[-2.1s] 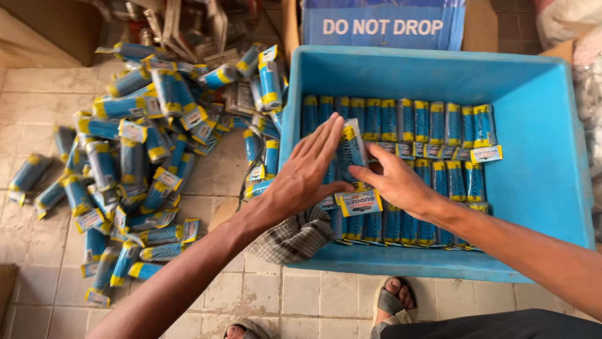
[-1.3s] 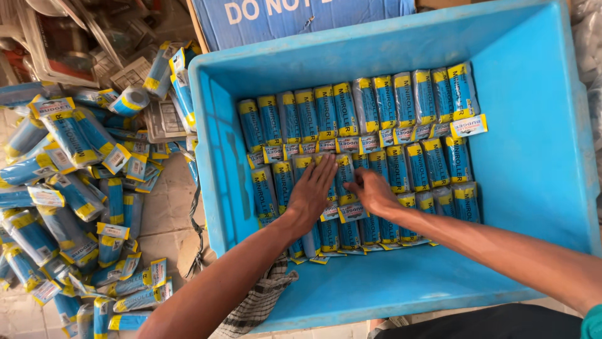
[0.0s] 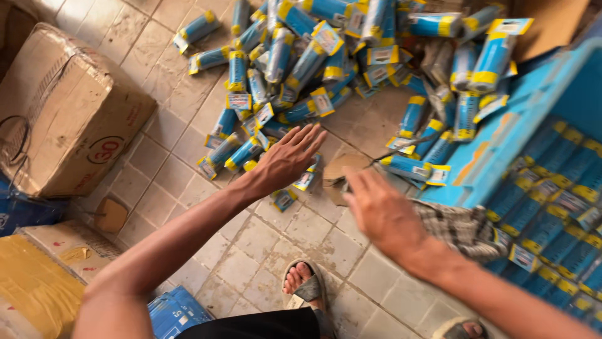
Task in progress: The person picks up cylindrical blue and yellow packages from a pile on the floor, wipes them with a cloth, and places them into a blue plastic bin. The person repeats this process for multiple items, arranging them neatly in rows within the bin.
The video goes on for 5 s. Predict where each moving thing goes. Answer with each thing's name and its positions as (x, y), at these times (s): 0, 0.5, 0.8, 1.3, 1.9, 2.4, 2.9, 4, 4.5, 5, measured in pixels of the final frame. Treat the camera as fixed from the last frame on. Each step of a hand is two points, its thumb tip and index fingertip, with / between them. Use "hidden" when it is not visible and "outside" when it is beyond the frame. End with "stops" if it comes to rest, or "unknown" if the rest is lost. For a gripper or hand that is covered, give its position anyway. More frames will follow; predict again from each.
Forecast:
blue and yellow roller package: (289, 152) (289, 152) (297, 157) (331, 173) (470, 179) (462, 163) (462, 174) hidden (460, 157) (450, 134)
checkered cloth: (456, 231) (456, 231) (456, 231) (456, 231) (456, 231) (436, 213) (469, 149) (478, 162) (483, 172) (536, 159)
left hand: (316, 161)/(326, 134) (283, 160)/(293, 143) (288, 156)/(295, 146) (318, 149)/(341, 143) (418, 171)/(439, 154) (403, 150)/(424, 133) (427, 156)/(439, 146) (418, 151)/(421, 139) (405, 156)/(414, 143) (391, 132)/(409, 118)
right hand: (344, 197)/(345, 175) (302, 168)/(305, 149) (308, 172)/(312, 156) (327, 182)/(339, 170) (451, 183)/(438, 154) (445, 233)/(434, 213) (461, 185)/(481, 154) (436, 183)/(419, 154) (447, 189)/(431, 166) (515, 171)/(502, 149)

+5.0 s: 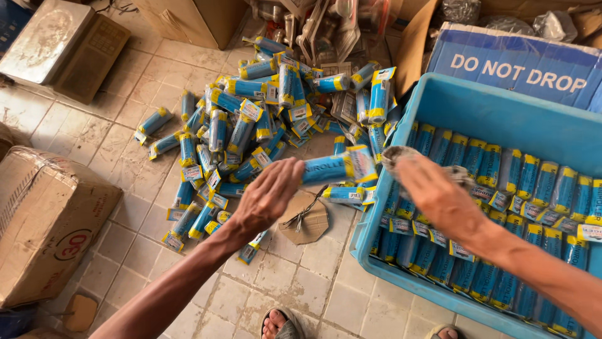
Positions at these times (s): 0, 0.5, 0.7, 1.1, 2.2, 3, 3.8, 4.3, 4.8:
blue and yellow roller package: (328, 169) (359, 190) (370, 188) (349, 186) hidden (340, 171) (501, 201) (503, 229) (497, 225)
checkered cloth: (423, 171) (415, 236) (424, 239) (457, 232) (378, 186) (365, 218) stops
left hand: (297, 177)/(305, 164) (329, 198)/(336, 179) (335, 207)/(341, 189) (313, 186)/(323, 171) (323, 202)/(333, 191) (297, 188)/(304, 169) (474, 190)/(491, 160) (464, 239)/(491, 207) (448, 239)/(469, 210)
right hand: (412, 184)/(395, 170) (394, 201)/(379, 169) (390, 192)/(381, 191) (414, 184)/(411, 186) (367, 208)/(343, 191) (346, 263)/(341, 226) (470, 212)/(480, 179) (474, 234)/(477, 225) (472, 232)/(470, 237)

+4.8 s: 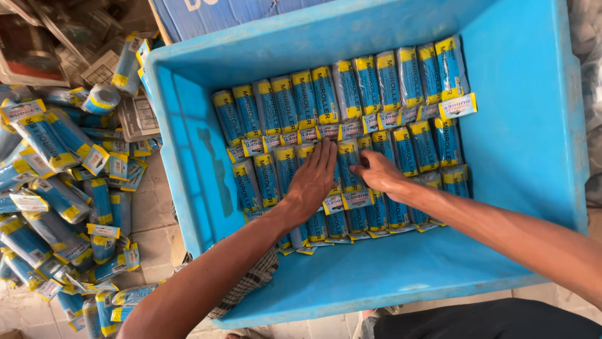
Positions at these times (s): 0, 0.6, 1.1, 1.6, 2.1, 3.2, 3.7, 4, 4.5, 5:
blue and yellow roller package: (350, 169) (333, 183) hidden hidden hidden (292, 279) stops
blue and yellow roller package: (134, 296) (134, 296) (134, 296) (134, 296) (148, 291) (92, 284) (84, 309) (79, 325) (59, 332) (45, 335)
checkered cloth: (252, 281) (252, 281) (252, 281) (252, 281) (252, 281) (213, 262) (185, 254) (215, 269) (125, 279) (160, 241)
left hand: (335, 184)/(336, 147) (345, 172)/(345, 153) (135, 258)/(125, 255) (141, 298)/(131, 289) (135, 290)/(137, 286) (90, 286)/(72, 269) (140, 308)/(142, 279) (72, 331)/(78, 303) (64, 338)/(64, 317) (51, 330)/(38, 319)
right hand: (351, 166)/(356, 166) (355, 161)/(360, 140) (179, 258)/(187, 255) (174, 306)/(156, 286) (185, 278)/(169, 266) (224, 286)/(213, 274) (164, 299)/(106, 297) (187, 245)/(132, 245) (115, 317)/outside (161, 277)/(110, 293)

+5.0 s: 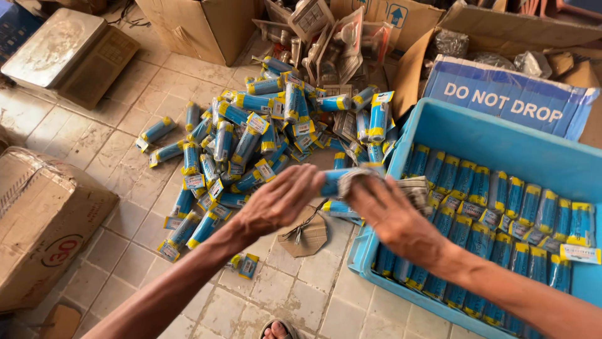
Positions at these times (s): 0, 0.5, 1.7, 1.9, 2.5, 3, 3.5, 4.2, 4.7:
blue and yellow roller package: (340, 183) (349, 185) (337, 187) (335, 188) (336, 186) (329, 176) (353, 180) (444, 197) (560, 233)
checkered cloth: (386, 188) (394, 226) (367, 188) (377, 189) (373, 177) (418, 173) (384, 182) stops
left hand: (311, 188)/(323, 175) (317, 198)/(328, 177) (329, 197)/(334, 188) (314, 191)/(321, 180) (316, 191)/(324, 175) (297, 193)/(304, 171) (312, 189)/(323, 173) (384, 194)/(400, 161) (522, 252)/(558, 199)
right hand: (370, 209)/(344, 195) (386, 198)/(362, 175) (332, 224)/(326, 183) (353, 206)/(332, 186) (367, 201)/(345, 178) (405, 176)/(388, 153) (380, 196)/(372, 170) (407, 217)/(410, 181) (523, 238)/(530, 222)

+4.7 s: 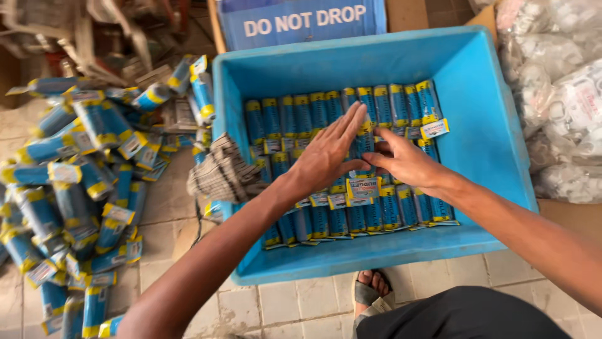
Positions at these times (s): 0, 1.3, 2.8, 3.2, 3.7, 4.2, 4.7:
blue and yellow roller package: outside outside (154, 278) (200, 246) (146, 245) (133, 240) (99, 245)
checkered cloth: (224, 172) (224, 172) (224, 172) (224, 172) (207, 174) (215, 138) (206, 193)
left hand: (369, 167)/(366, 107) (266, 206)/(270, 201) (169, 281)/(145, 262) (195, 245)/(188, 227) (137, 253)/(143, 227) (125, 240)/(126, 221) (100, 245)/(103, 226)
right hand: (363, 155)/(370, 131) (302, 179)/(306, 186) (200, 247)/(203, 241) (228, 222)/(231, 222) (214, 193)/(198, 168) (211, 159)/(221, 142) (181, 188)/(142, 179)

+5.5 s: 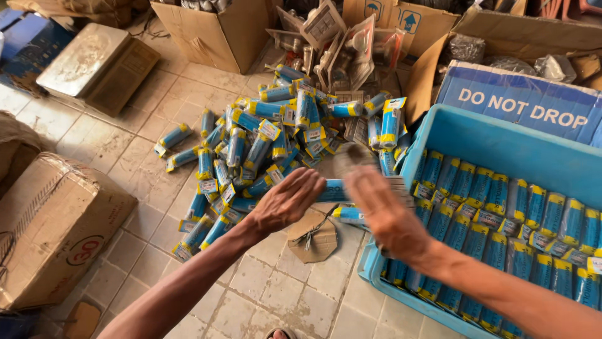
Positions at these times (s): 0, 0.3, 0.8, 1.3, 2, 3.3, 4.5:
blue and yellow roller package: (337, 190) (336, 187) (341, 182) (356, 199) (343, 186) (342, 193) (518, 274)
checkered cloth: (372, 179) (389, 214) (382, 219) (420, 239) (374, 169) (391, 165) (367, 181)
left hand: (312, 188)/(325, 180) (310, 186)/(324, 178) (321, 191)/(327, 173) (328, 196)/(339, 183) (324, 192)/(327, 182) (318, 201)/(322, 182) (502, 290)/(524, 256)
right hand: (363, 200)/(345, 182) (382, 193)/(364, 175) (366, 209)/(359, 173) (374, 188)/(370, 187) (371, 197)/(350, 177) (380, 191)/(378, 165) (510, 279)/(515, 270)

